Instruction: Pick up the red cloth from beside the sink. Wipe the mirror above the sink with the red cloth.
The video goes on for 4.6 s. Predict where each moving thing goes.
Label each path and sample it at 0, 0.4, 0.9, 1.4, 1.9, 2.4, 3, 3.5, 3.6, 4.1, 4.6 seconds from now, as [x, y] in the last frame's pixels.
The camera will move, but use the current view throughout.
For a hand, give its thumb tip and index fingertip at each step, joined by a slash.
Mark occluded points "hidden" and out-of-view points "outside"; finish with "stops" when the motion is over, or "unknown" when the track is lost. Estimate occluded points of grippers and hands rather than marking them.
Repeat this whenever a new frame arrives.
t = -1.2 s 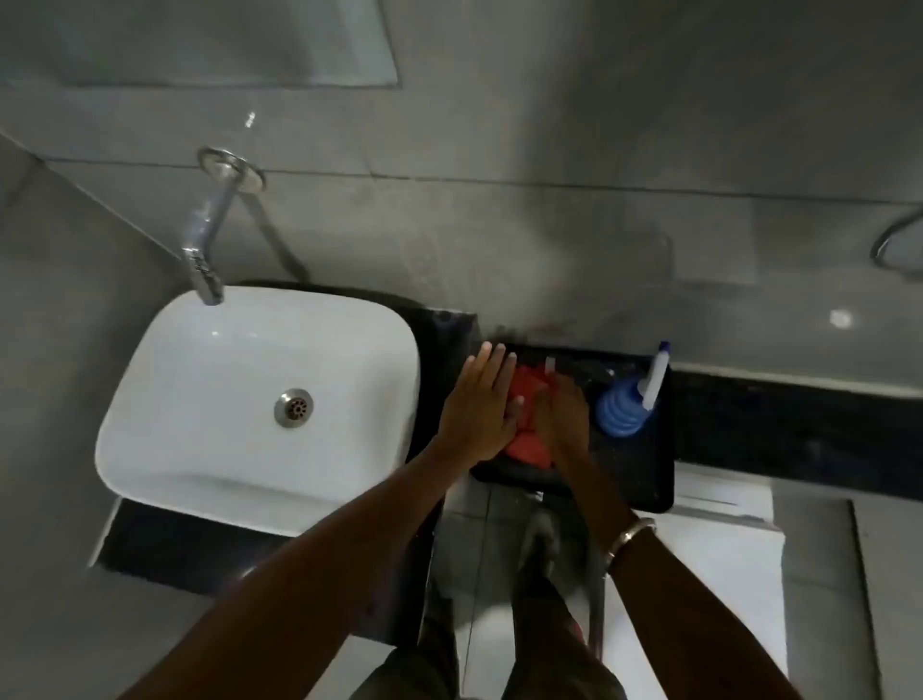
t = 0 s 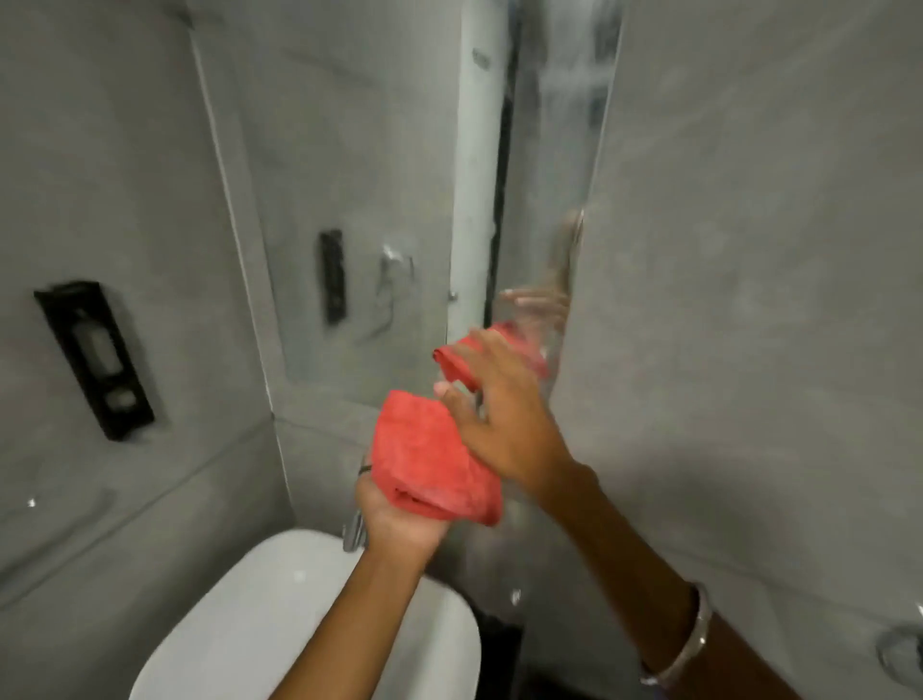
red cloth: [433, 459] [382, 43] outside [479, 20] [525, 115] outside [520, 304] [505, 350] [518, 258] outside outside
left hand: [401, 432]/[431, 417] outside outside [529, 32]/outside [587, 101]/[575, 16] outside [579, 315]/[567, 258] [557, 360]/[551, 306] [578, 261]/[567, 193] outside outside
right hand: [441, 381]/[452, 354] [634, 22]/outside [646, 8]/outside [694, 57]/outside [682, 77]/outside [648, 69]/outside [601, 279]/[635, 225] [609, 284]/[629, 220] [617, 187]/[645, 115] [635, 28]/outside [631, 37]/outside

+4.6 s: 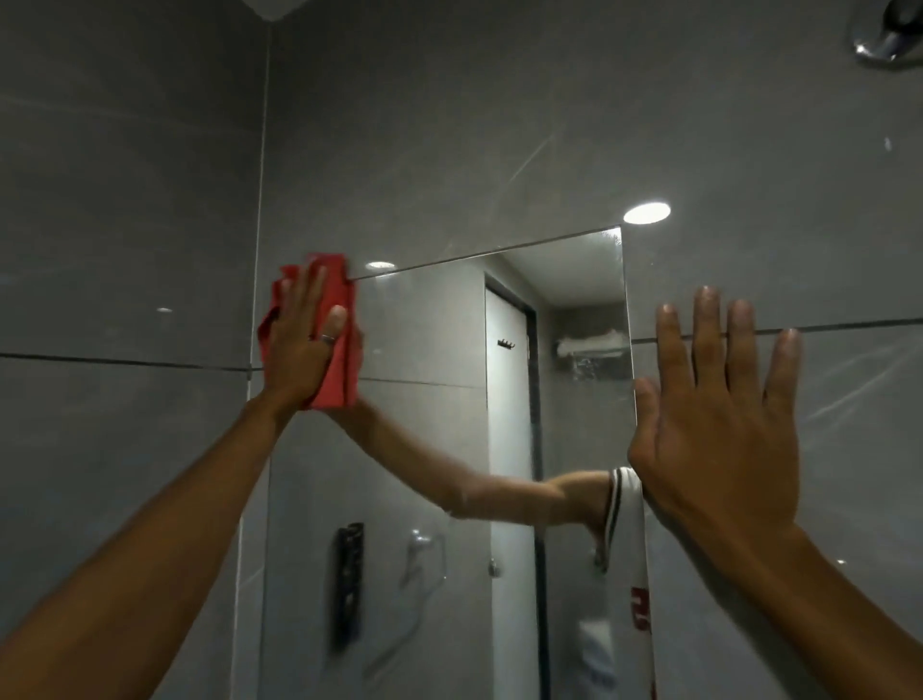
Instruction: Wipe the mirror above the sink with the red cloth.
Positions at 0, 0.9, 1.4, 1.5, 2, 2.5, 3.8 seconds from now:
red cloth: [309, 333] [320, 532] outside outside outside [445, 501] outside
left hand: [337, 305]/[314, 267] [355, 518]/[322, 474] outside/[323, 638] outside/[285, 661] outside [490, 483]/[466, 421] outside
right hand: [646, 381]/[695, 303] [654, 466]/[675, 390] [671, 625]/[681, 544] [667, 624]/[674, 542] [672, 627]/[679, 545] [719, 594]/[702, 503] outside

